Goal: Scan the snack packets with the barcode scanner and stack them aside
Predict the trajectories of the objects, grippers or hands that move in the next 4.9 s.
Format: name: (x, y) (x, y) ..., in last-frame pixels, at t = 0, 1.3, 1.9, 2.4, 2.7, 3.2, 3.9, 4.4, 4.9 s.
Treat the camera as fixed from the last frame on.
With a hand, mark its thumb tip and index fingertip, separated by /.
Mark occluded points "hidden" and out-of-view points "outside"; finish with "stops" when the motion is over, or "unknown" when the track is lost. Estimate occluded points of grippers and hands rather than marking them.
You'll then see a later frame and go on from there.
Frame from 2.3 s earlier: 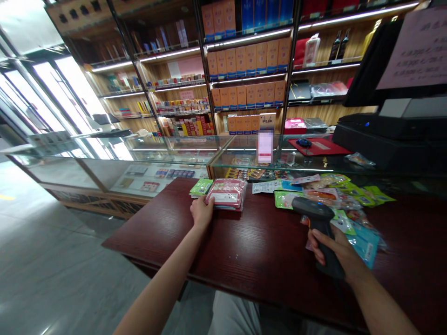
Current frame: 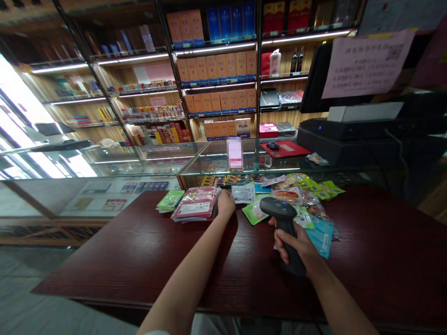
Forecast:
white snack packet: (242, 194) (238, 194) (164, 190) (168, 203) (170, 203) (174, 197) (176, 193) stops
green snack packet: (256, 212) (256, 212) (256, 212) (256, 212) (256, 212) (256, 212) (256, 212) (257, 217) (239, 199)
left hand: (231, 197)/(232, 195) (235, 201)/(232, 201) (163, 197)/(159, 201) (167, 210)/(165, 213) (166, 208)/(164, 211) (173, 201)/(172, 204) (180, 191)/(179, 188) (263, 227)/(254, 215) (236, 206)/(240, 208)

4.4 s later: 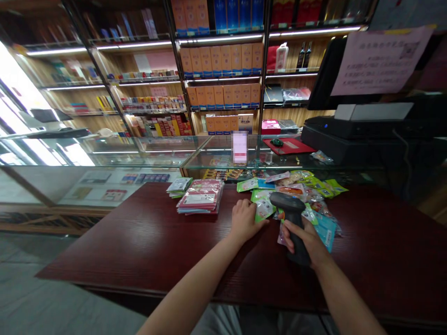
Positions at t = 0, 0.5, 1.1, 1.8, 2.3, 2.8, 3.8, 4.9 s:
black barcode scanner: (293, 218) (291, 218) (280, 226) (286, 222) (289, 222) (287, 225) (287, 224) (285, 219)
white snack packet: (180, 184) (180, 184) (180, 184) (180, 184) (180, 184) (180, 184) (166, 197) hidden
green snack packet: (264, 209) (246, 192) (237, 189) (236, 190) (219, 177) (160, 206) (169, 218) (169, 218)
left hand: (267, 220)/(258, 209) (241, 199)/(244, 201) (233, 195)/(230, 197) (234, 196)/(229, 199) (216, 186)/(212, 190) (150, 210)/(153, 211) (168, 204)/(156, 205) unknown
right hand: (283, 220)/(281, 217) (281, 222)/(280, 218) (271, 237)/(270, 230) (276, 230)/(276, 226) (280, 227)/(278, 223) (277, 230)/(276, 226) (276, 230)/(276, 225) (274, 226)/(276, 224)

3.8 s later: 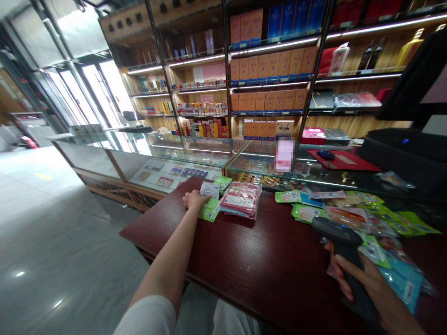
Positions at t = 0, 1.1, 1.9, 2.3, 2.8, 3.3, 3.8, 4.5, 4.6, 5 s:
black barcode scanner: (346, 250) (342, 243) (347, 250) (348, 249) (352, 246) (354, 246) (345, 251) (348, 251) (351, 249) (353, 253)
white snack packet: (210, 190) hidden (221, 181) stops
green snack packet: (210, 209) (210, 209) (211, 209) (216, 202) stops
green snack packet: (288, 196) (288, 196) (288, 196) (288, 196) (288, 196) (289, 195) (283, 206) (279, 202) (279, 202) (270, 188)
right hand: (331, 252)/(328, 247) (328, 247)/(327, 246) (333, 251)/(328, 242) (335, 250)/(330, 244) (342, 247)/(334, 242) (343, 249)/(333, 242) (334, 253)/(325, 244) (334, 251)/(332, 248) (336, 250)/(332, 247) (338, 252)/(333, 247)

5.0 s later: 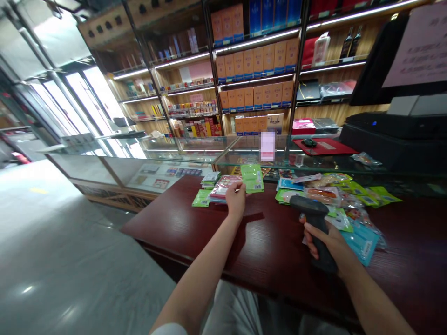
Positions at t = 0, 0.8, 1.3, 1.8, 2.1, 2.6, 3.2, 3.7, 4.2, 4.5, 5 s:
black barcode scanner: (315, 222) (314, 226) (313, 226) (313, 224) (318, 222) (328, 214) (325, 215) (310, 221) (310, 220) (316, 219) (317, 222)
green snack packet: (252, 178) (203, 198) (204, 197) (206, 194) (201, 194) (201, 194) (201, 194) (201, 194) (201, 194) (201, 194) hidden
green snack packet: (288, 196) (288, 196) (288, 196) (288, 196) (288, 196) (288, 196) (284, 194) (263, 188) (263, 188) (264, 186) (214, 175)
left hand: (245, 185)/(245, 185) (190, 201)/(192, 201) (208, 207)/(205, 201) (207, 205)/(206, 197) (216, 195)/(220, 183) (286, 200)/(287, 196) (272, 198)/(276, 197) (260, 192)/(260, 196) (259, 191)/(260, 195) (261, 190)/(261, 192) (207, 180)/(208, 180)
right hand: (302, 223)/(302, 221) (300, 227)/(301, 224) (300, 226)/(301, 224) (301, 226)/(301, 224) (304, 222)/(304, 220) (314, 214)/(314, 211) (313, 214)/(310, 213) (298, 224)/(298, 222) (298, 224)/(299, 222) (303, 219)/(303, 217) (302, 223)/(304, 220)

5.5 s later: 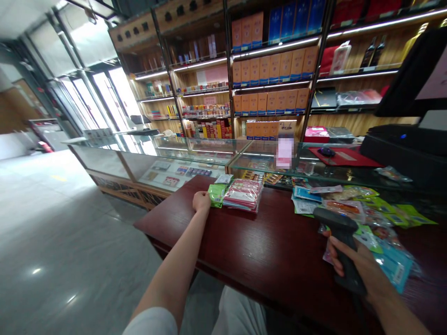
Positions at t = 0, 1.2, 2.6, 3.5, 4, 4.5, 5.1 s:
black barcode scanner: (342, 237) (381, 235) (337, 240) (348, 243) (354, 248) (351, 250) (350, 250)
green snack packet: (356, 217) (356, 217) (286, 195) (286, 194) (265, 173) (238, 185) (217, 195)
left hand: (208, 194)/(209, 194) (307, 215)/(310, 211) (277, 205)/(276, 205) (279, 205)/(278, 204) (257, 186)/(257, 186) unknown
right hand: (326, 235)/(327, 234) (361, 233)/(358, 230) (324, 243)/(321, 238) (334, 244)/(329, 238) (341, 250)/(334, 244) (336, 251)/(335, 250) (337, 251)/(338, 254)

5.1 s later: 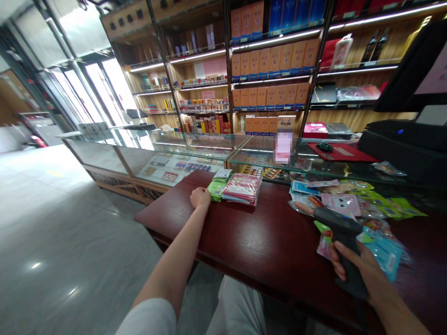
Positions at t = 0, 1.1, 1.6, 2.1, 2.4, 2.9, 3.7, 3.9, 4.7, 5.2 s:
black barcode scanner: (345, 240) (353, 231) (354, 230) (353, 231) (354, 231) (349, 234) (338, 237) (339, 238) (348, 236) (347, 239)
white snack packet: (300, 197) (300, 197) (300, 197) (299, 192) (297, 188) (282, 186) (288, 193) (287, 194) (286, 182) (227, 171)
left hand: (206, 191)/(208, 192) (297, 190)/(299, 186) (297, 189)/(298, 186) (297, 186)/(298, 187) (291, 186)/(297, 183) (282, 190)/(281, 193) (278, 187)/(279, 191) (277, 188)/(279, 191) (281, 185)/(276, 186) (222, 175)/(219, 175)
right hand: (332, 241)/(333, 244) (340, 230)/(336, 226) (342, 229)/(335, 225) (341, 228)/(334, 225) (342, 228)/(336, 224) (338, 232)/(330, 226) (327, 243)/(323, 237) (327, 243)/(325, 239) (336, 238)/(331, 233) (335, 241)/(331, 236)

